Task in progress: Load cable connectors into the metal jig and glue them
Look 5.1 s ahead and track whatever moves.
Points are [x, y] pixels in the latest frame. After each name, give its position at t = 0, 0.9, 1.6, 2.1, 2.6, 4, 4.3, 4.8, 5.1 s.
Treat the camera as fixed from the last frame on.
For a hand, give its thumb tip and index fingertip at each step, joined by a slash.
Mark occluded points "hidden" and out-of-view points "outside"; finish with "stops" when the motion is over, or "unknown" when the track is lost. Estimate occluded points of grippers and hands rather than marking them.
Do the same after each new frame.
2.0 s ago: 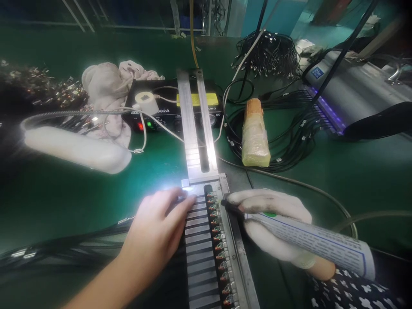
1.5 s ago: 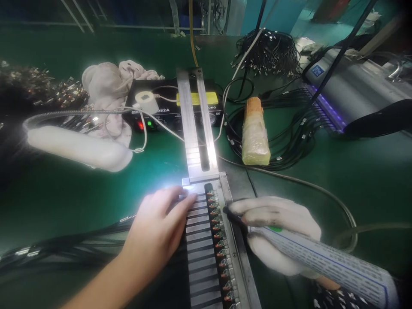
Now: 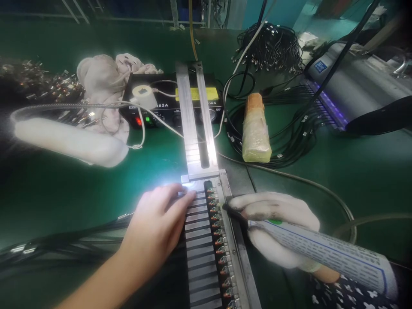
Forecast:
glue dispenser tube with black nozzle: [312, 245] [318, 259] [323, 266] [319, 258] [318, 254] [328, 276] [325, 274] [338, 299] [335, 293]
right hand: [247, 233]/[243, 220] [252, 244]/[248, 230] [254, 251]/[250, 237] [254, 236]/[248, 230] [251, 240]/[248, 225] [257, 251]/[253, 244] [255, 250]/[251, 239] [263, 273]/[255, 257] [261, 269]/[254, 252]

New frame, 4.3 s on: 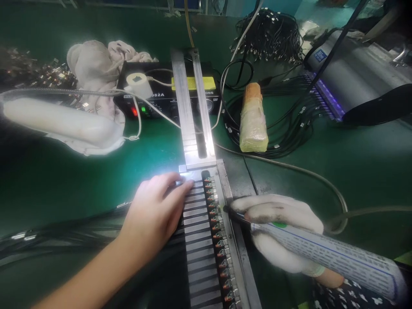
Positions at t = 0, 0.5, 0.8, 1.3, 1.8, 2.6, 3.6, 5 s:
glue dispenser tube with black nozzle: [314, 248] [325, 269] [322, 264] [324, 269] [320, 261] [325, 278] [323, 274] [333, 297]
right hand: [250, 232]/[245, 221] [257, 251]/[249, 236] [255, 248]/[248, 233] [258, 255]/[251, 239] [254, 244]/[249, 231] [258, 263]/[251, 243] [262, 272]/[254, 243] [270, 265]/[259, 261]

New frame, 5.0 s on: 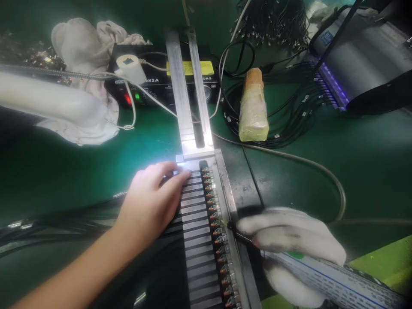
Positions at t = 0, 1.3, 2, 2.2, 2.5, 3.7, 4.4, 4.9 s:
glue dispenser tube with black nozzle: [328, 280] [333, 289] [337, 292] [334, 289] [340, 294] outside [343, 308] outside
right hand: [266, 251]/[255, 247] [268, 259]/[256, 255] [269, 264]/[259, 257] [268, 261]/[258, 255] [272, 267]/[262, 259] [286, 298]/[264, 276] [277, 289]/[261, 268] outside/[273, 294]

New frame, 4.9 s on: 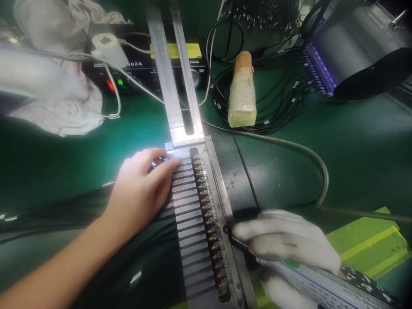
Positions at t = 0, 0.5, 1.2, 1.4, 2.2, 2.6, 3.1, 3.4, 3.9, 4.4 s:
glue dispenser tube with black nozzle: [321, 287] [321, 283] [322, 284] [319, 280] [331, 307] [332, 306] [333, 308] [332, 305] [328, 298] hidden
right hand: [271, 277]/[254, 260] [267, 275]/[251, 256] [267, 273]/[251, 259] [266, 270]/[250, 255] [280, 301]/[254, 271] [278, 302]/[257, 274] [280, 307]/[259, 277] [279, 295]/[259, 273] [273, 282]/[255, 267] unknown

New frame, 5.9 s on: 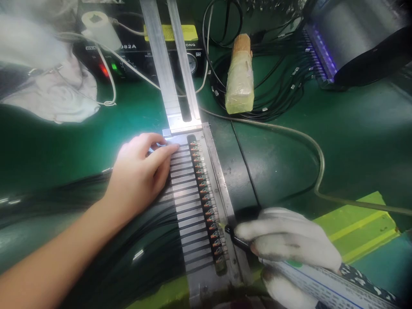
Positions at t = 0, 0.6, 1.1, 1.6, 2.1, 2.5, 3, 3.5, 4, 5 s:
glue dispenser tube with black nozzle: [323, 284] [320, 278] [332, 305] [330, 303] [334, 308] [331, 305] [333, 308] outside stops
right hand: [266, 278]/[251, 259] [270, 276]/[251, 254] [272, 284]/[258, 273] [264, 276]/[255, 269] [270, 286]/[260, 277] [272, 292]/[256, 270] [266, 283]/[253, 268] [277, 303]/[264, 291] [273, 295]/[262, 288] [279, 301]/[263, 291]

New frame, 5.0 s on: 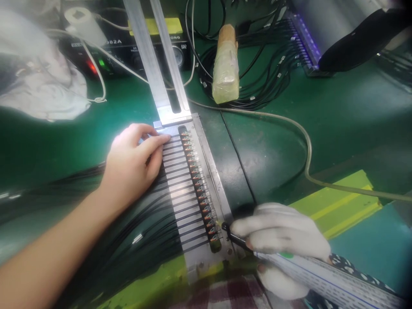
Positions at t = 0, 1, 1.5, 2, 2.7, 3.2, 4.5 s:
glue dispenser tube with black nozzle: [315, 276] [318, 284] [319, 288] [323, 294] [321, 290] [319, 288] outside

